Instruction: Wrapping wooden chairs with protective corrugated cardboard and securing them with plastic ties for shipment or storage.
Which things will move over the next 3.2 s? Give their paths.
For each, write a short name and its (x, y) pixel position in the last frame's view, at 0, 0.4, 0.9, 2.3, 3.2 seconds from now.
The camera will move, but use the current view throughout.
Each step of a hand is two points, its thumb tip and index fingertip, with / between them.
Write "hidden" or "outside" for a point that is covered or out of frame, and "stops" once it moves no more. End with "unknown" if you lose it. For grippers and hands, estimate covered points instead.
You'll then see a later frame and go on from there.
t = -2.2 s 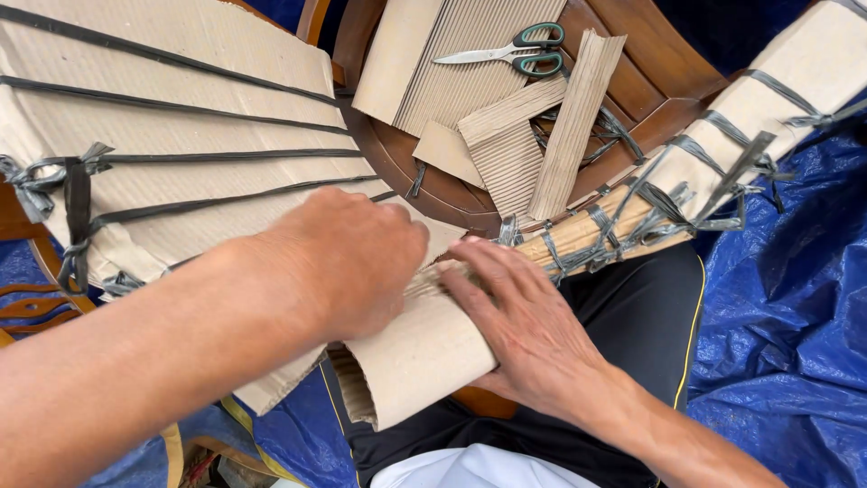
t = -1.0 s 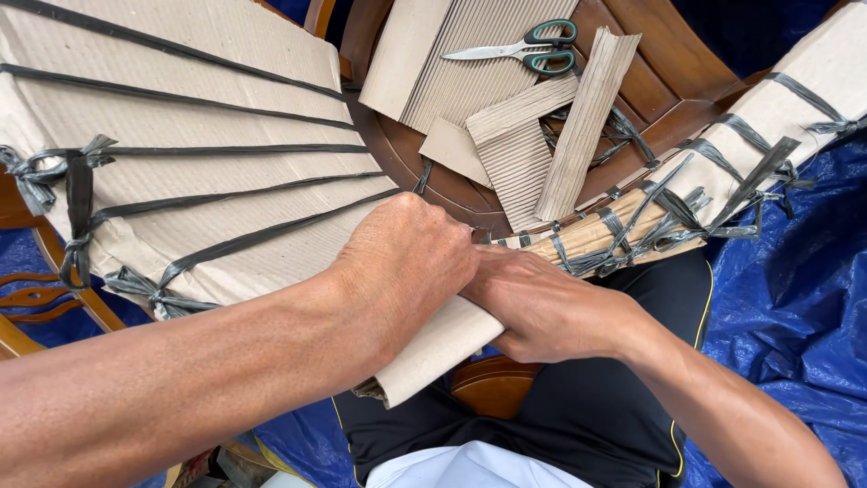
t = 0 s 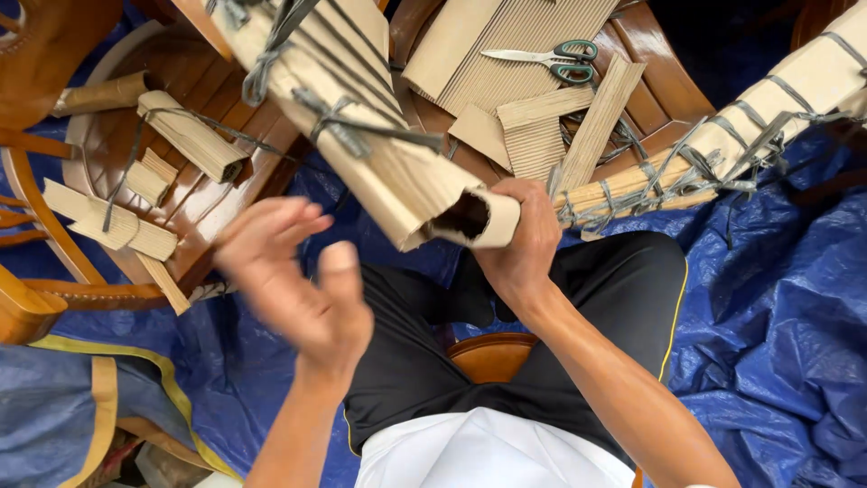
curled corrugated cardboard sheet: (490, 218) (483, 209) (490, 208) (488, 195) (492, 188)
left hand: (342, 242)/(287, 211) (462, 257)/(383, 202) (473, 255)/(391, 201) (500, 255)/(404, 206) (518, 275)/(444, 213)
right hand: (460, 216)/(494, 189) (459, 227)/(490, 186) (528, 207)/(477, 187) (510, 210)/(486, 164) (513, 208)/(484, 174)

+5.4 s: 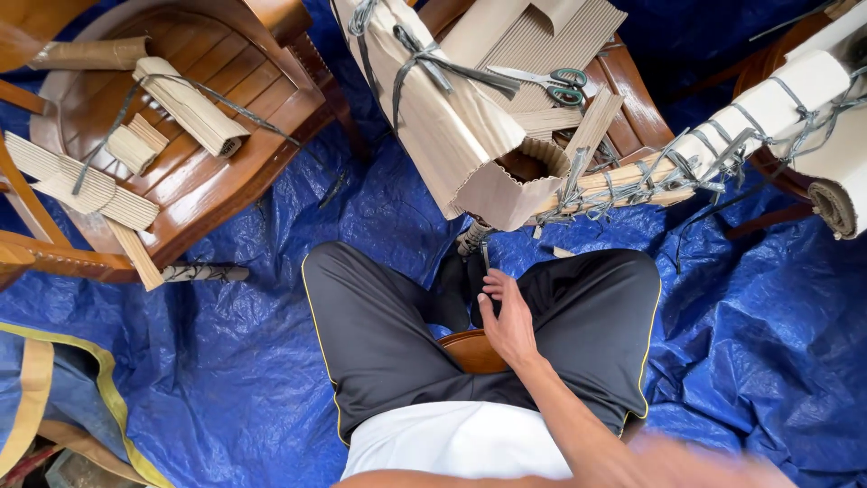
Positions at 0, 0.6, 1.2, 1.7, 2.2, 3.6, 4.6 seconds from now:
dark grey plastic tie strip: hidden hidden hidden (778, 194) (747, 211) (721, 185) (454, 224)
right hand: (485, 294)/(496, 270) (480, 291)/(482, 274) (525, 277)/(526, 263) (717, 255)/(721, 255) (711, 221)/(711, 221) (706, 226)/(660, 233) (513, 127)/(509, 124)

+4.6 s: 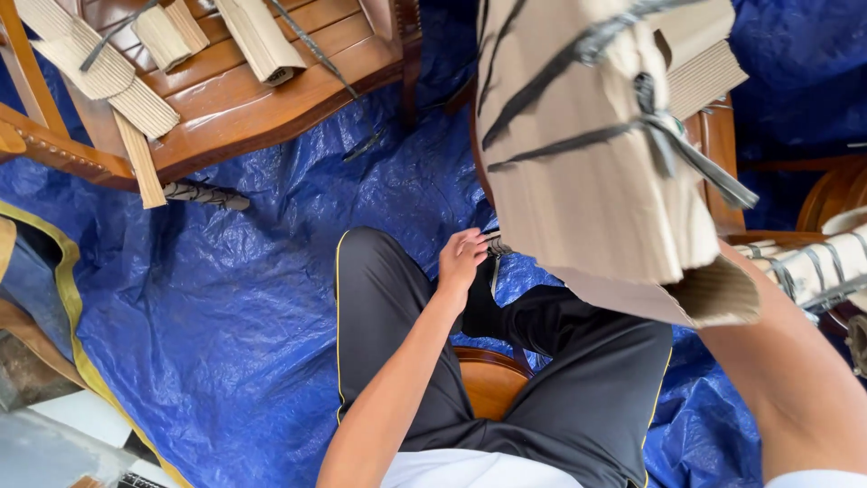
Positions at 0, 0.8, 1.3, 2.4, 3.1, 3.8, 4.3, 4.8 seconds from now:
dark grey plastic tie strip: (488, 237) (474, 213) (461, 252) (752, 263) outside (856, 188) (849, 203) outside
left hand: (471, 239)/(478, 231) (497, 229)/(495, 226) (446, 253)/(437, 258) (706, 265)/(707, 202) (784, 241)/(745, 213) (774, 221)/(756, 199) (774, 200)/(773, 196) (738, 225)/(749, 216)
right hand: (583, 149)/(579, 142) (589, 157)/(589, 161) (671, 171)/(664, 184) (856, 259)/(829, 221) outside outside (790, 61)/(762, 70) (638, 162)/(640, 153)

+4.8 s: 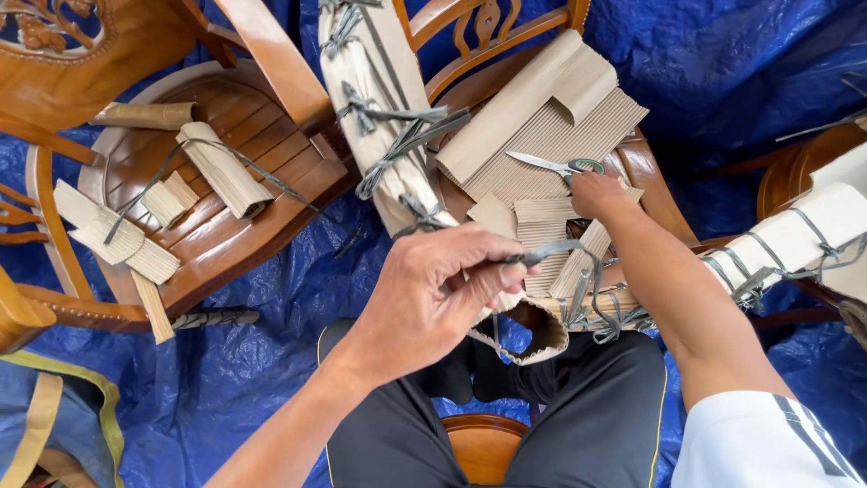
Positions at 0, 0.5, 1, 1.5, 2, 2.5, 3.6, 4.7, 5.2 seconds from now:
curled corrugated cardboard sheet: (528, 332) (528, 332) (528, 332) (528, 332) (528, 332) (528, 332) (528, 332) (528, 332) (510, 289)
green-handled scissors: (564, 169) (565, 176) (554, 183) (554, 195) (555, 195) (705, 262) (612, 280) hidden hidden
dark grey plastic tie strip: (545, 252) (547, 248) (544, 241) (542, 242) (541, 241) (529, 220) (538, 190) (515, 184) (519, 221)
left hand: (515, 274)/(527, 264) (520, 268)/(535, 254) (518, 263)/(532, 254) (511, 263)/(527, 254) (515, 260)/(529, 255) (506, 240)/(521, 238) (499, 237)/(515, 235) (482, 233)/(498, 219) (503, 275)/(515, 258)
right hand: (580, 196)/(581, 187) (578, 200)/(578, 198) (546, 201)/(570, 204) (574, 213)/(577, 200) (566, 210)/(578, 212) (713, 325)/(656, 302) (649, 333)/(582, 344) (556, 259)/(547, 231) (467, 276)/(508, 262)

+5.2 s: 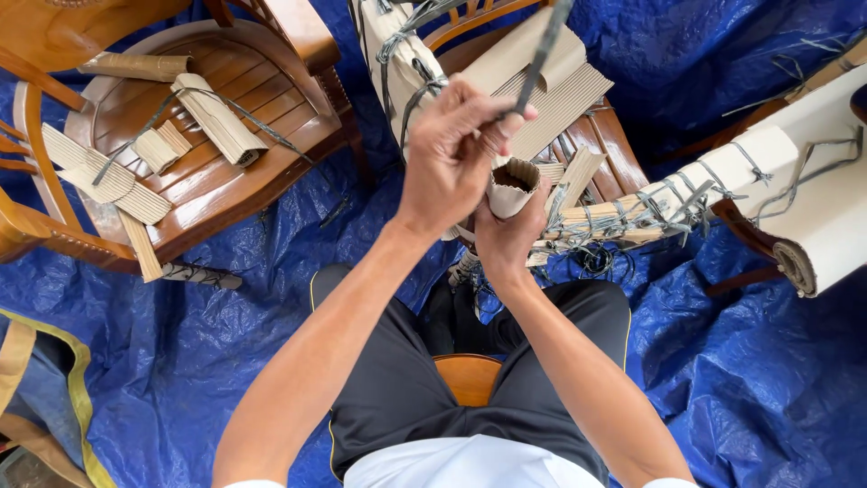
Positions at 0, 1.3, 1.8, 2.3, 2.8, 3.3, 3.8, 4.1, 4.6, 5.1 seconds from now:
curled corrugated cardboard sheet: (512, 190) (494, 183) stops
dark grey plastic tie strip: (535, 70) (488, 92) (398, 124) (376, 249) (372, 250) (363, 174) (408, 194) (438, 256) (421, 237) (391, 201)
left hand: (519, 123)/(529, 108) (484, 117)/(500, 92) (379, 124)/(410, 119) (290, 177)/(318, 181) (266, 192)/(290, 192) (264, 166)/(293, 171) (409, 227)/(420, 241) (429, 245)/(442, 261) (382, 208)/(393, 223) (355, 173)/(363, 186)
right hand: (474, 181)/(511, 166) (530, 115)/(509, 117) (547, 130)/(544, 128) (548, 173)/(549, 158) (543, 180)/(545, 172) (605, 80)/(598, 72) (587, 67)/(571, 66) (573, 72)/(555, 83) (571, 80)/(555, 89) (574, 69)/(557, 80)

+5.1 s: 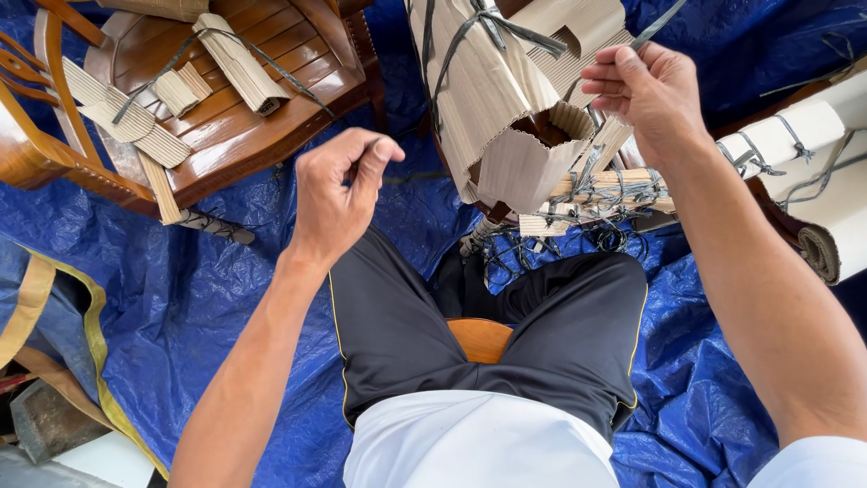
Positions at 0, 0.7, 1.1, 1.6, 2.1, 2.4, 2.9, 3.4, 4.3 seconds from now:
dark grey plastic tie strip: (420, 176) (444, 200) (435, 184) (465, 59) (536, 59) (578, 65) (550, 8) (524, 85) (520, 88)
left hand: (391, 141)/(396, 157) (427, 147)/(433, 165) (423, 118)/(430, 139) (487, 58)/(492, 85) (547, 4)/(538, 9) (581, 19)/(585, 9) (613, 8)/(596, 10) (529, 192)/(481, 169) (573, 185)/(517, 156)
right hand: (620, 48)/(600, 59) (651, 32)/(622, 51) (651, 20)/(625, 40) (622, 33)/(599, 52) (543, 30)/(527, 47) (545, 24)/(522, 50) (523, 62)/(512, 67) (546, 45)/(517, 77) (550, 44)/(514, 76)

